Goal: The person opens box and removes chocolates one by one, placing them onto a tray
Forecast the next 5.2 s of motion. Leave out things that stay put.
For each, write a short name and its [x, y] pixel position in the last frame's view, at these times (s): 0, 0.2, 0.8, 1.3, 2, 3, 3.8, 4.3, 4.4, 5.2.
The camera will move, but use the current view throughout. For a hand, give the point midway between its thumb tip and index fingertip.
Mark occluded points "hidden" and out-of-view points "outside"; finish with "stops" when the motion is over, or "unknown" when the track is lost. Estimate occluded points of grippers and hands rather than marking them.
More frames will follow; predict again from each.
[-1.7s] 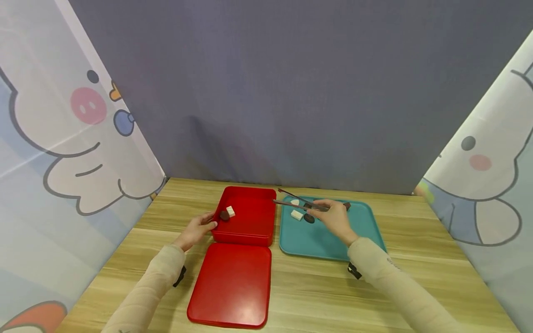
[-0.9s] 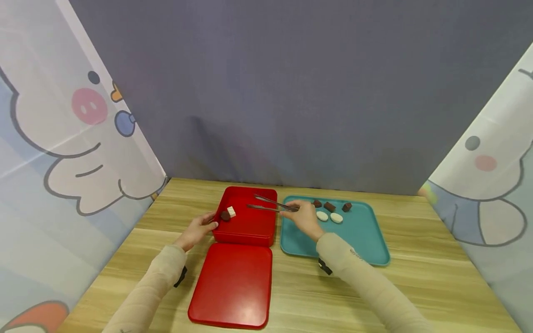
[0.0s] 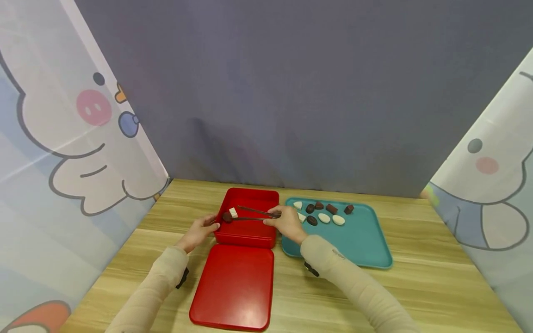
metal tongs: [257, 215] [252, 216] [245, 218] [243, 217] [246, 217] [263, 217] [300, 215] [329, 212] [334, 213] [361, 219]
brown oval chocolate: [227, 217] [227, 217] [227, 217] [227, 217] [227, 217] [239, 215] [274, 210] [301, 204] [305, 205] [332, 208]
right hand: [263, 221] [259, 222] [252, 222] [249, 222] [251, 223] [270, 224] [311, 224] [341, 221] [345, 220] [374, 227]

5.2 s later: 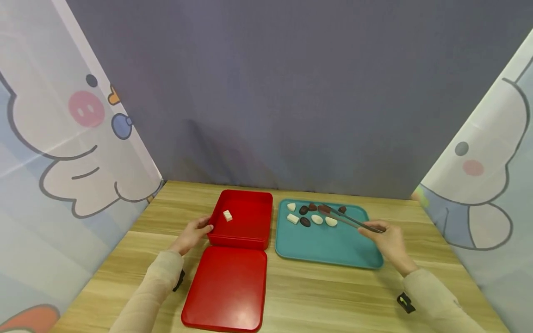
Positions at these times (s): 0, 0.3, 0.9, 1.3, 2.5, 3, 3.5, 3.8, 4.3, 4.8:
metal tongs: [352, 220] [357, 220] [368, 225] [371, 227] [373, 232] [372, 231] [374, 227] [374, 222] [356, 211] [337, 208]
brown oval chocolate: [324, 209] [328, 210] [341, 213] [343, 215] [346, 220] stops
right hand: [365, 228] [369, 228] [380, 234] [385, 238] [385, 242] [386, 241] [389, 238] [389, 231] [369, 219] [349, 216]

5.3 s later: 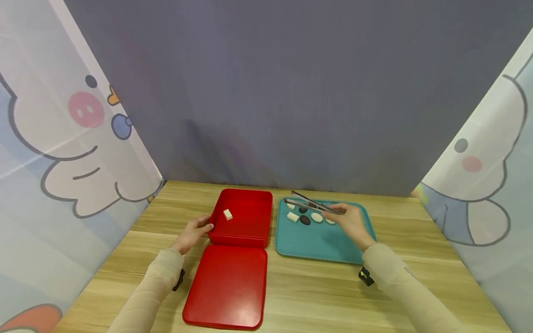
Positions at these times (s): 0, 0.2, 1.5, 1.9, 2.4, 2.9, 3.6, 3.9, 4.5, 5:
metal tongs: [316, 204] [307, 203] [262, 204] [255, 207] [246, 212] stops
right hand: [326, 212] [318, 211] [269, 211] [261, 214] [251, 219] stops

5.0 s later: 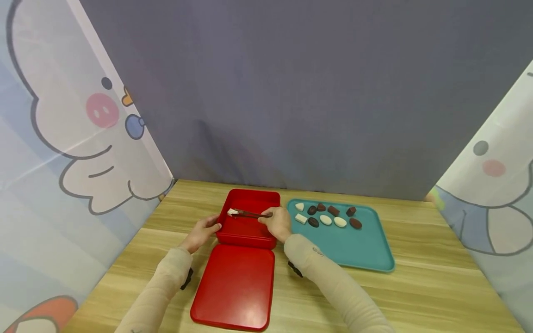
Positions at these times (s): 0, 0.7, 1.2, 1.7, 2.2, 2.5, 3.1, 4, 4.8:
metal tongs: [251, 215] [250, 214] [256, 212] [268, 211] [284, 211] [295, 212] [312, 216] [324, 231] [329, 237]
white rectangular chocolate: [232, 212] [229, 211] [232, 209] [243, 206] [257, 204] [266, 204] [282, 206] [293, 221] [299, 228]
right hand: [257, 220] [258, 221] [264, 220] [277, 220] [294, 221] [304, 222] [323, 225] [335, 240] [340, 248]

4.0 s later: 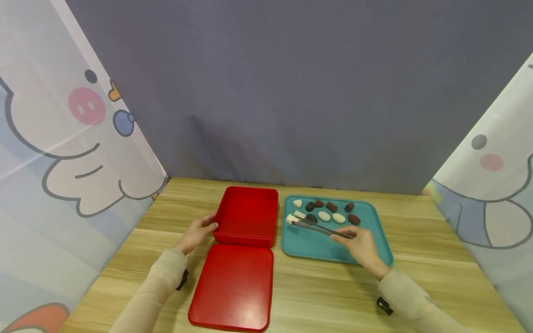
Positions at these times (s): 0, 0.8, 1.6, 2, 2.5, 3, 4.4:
metal tongs: [324, 229] [328, 235] [330, 239] [330, 238] [337, 239] [343, 238] [421, 237]
white rectangular chocolate: [291, 219] [298, 226] stops
left hand: [213, 222] [213, 222] [213, 222] [213, 222] [213, 221] [212, 221] [221, 234]
right hand: [335, 238] [340, 246] [343, 249] [343, 248] [349, 247] [356, 248] [439, 252]

